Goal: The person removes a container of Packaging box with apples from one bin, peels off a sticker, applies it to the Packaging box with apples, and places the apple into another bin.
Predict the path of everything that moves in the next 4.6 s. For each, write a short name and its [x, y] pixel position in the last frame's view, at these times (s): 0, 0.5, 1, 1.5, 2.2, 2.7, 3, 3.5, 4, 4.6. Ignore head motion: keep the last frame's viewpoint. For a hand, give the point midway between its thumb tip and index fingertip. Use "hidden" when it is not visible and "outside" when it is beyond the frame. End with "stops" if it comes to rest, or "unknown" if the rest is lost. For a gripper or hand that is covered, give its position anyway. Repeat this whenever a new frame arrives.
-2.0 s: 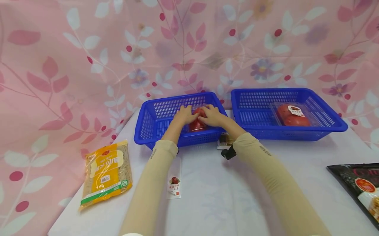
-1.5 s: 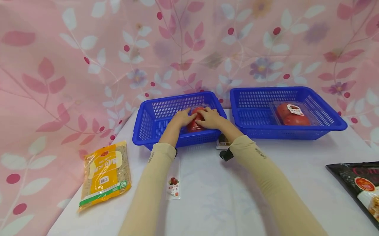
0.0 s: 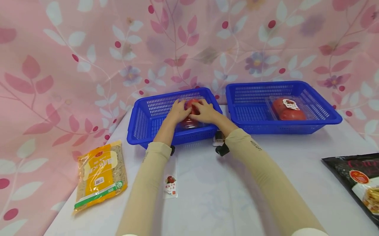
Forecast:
clear plastic box of red apples: [191, 113] [192, 106] [199, 104] [213, 108] [226, 133] [231, 157] [230, 168] [228, 177] stops
left hand: [187, 104] [187, 96] [192, 93] [207, 99] [223, 132] [227, 161] [228, 172] [225, 179] [222, 177] [192, 168]
right hand: [189, 109] [190, 100] [197, 97] [212, 102] [230, 131] [235, 157] [235, 168] [234, 178] [236, 177] [232, 171]

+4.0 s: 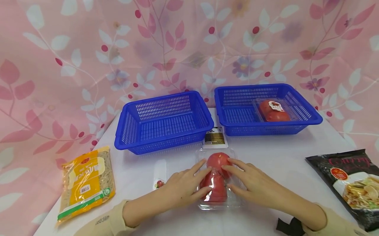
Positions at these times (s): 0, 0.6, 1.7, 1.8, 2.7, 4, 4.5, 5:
apple label sticker: [159, 185] [159, 185] [159, 185] [159, 185] [165, 195] [177, 197] [179, 186] [201, 190]
white sticker backing strip: [160, 176] [160, 176] [160, 176] [160, 176] [168, 185] [177, 188] [180, 175] [202, 178]
left hand: [211, 179] [182, 172] [162, 178] [163, 179] [164, 182] [171, 183] [173, 171] [195, 170]
right hand: [224, 178] [220, 172] [215, 177] [216, 178] [216, 180] [214, 180] [206, 180] [200, 175]

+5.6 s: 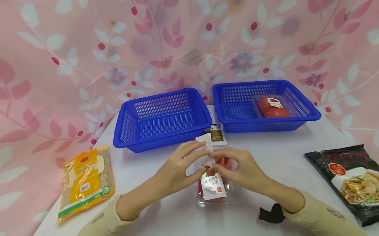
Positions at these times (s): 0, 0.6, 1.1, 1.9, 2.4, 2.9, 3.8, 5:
apple label sticker: [211, 180] [222, 174] [218, 172] [210, 171] [210, 173] [212, 173] [218, 171] [218, 166]
white sticker backing strip: [209, 166] [214, 162] [210, 155] [207, 152] [204, 150] [200, 151] [194, 163] [172, 176]
left hand: [205, 161] [215, 166] [213, 164] [209, 163] [209, 166] [204, 166] [195, 165] [174, 178]
right hand: [210, 163] [217, 159] [219, 159] [217, 164] [215, 167] [215, 167] [220, 164] [218, 159]

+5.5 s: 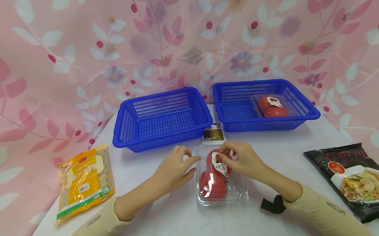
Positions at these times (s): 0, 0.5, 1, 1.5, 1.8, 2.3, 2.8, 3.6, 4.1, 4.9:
left hand: [196, 165] [209, 167] [216, 176] [213, 179] [212, 181] [213, 182] [214, 184] [213, 183] [211, 183] [219, 183]
right hand: [219, 157] [220, 159] [221, 158] [220, 159] [220, 159] [221, 159] [223, 163] [226, 171] [226, 169] [221, 173]

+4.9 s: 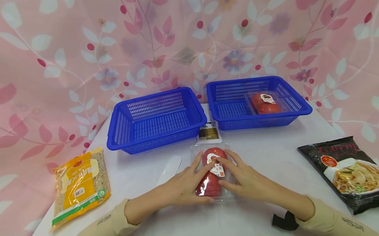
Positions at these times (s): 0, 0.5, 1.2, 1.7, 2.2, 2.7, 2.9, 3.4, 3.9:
clear plastic box of red apples: [213, 173] [213, 169] [221, 151] [226, 129] [229, 114] [227, 104] [227, 101] [230, 97] [230, 102]
apple label sticker: [216, 165] [218, 162] [224, 142] [230, 121] [233, 104] [232, 94] [232, 91] [233, 85] [234, 94]
left hand: [214, 181] [216, 178] [224, 162] [228, 140] [232, 121] [232, 108] [232, 104] [235, 96] [235, 102]
right hand: [216, 171] [217, 168] [225, 154] [231, 133] [234, 113] [232, 102] [231, 98] [233, 91] [234, 98]

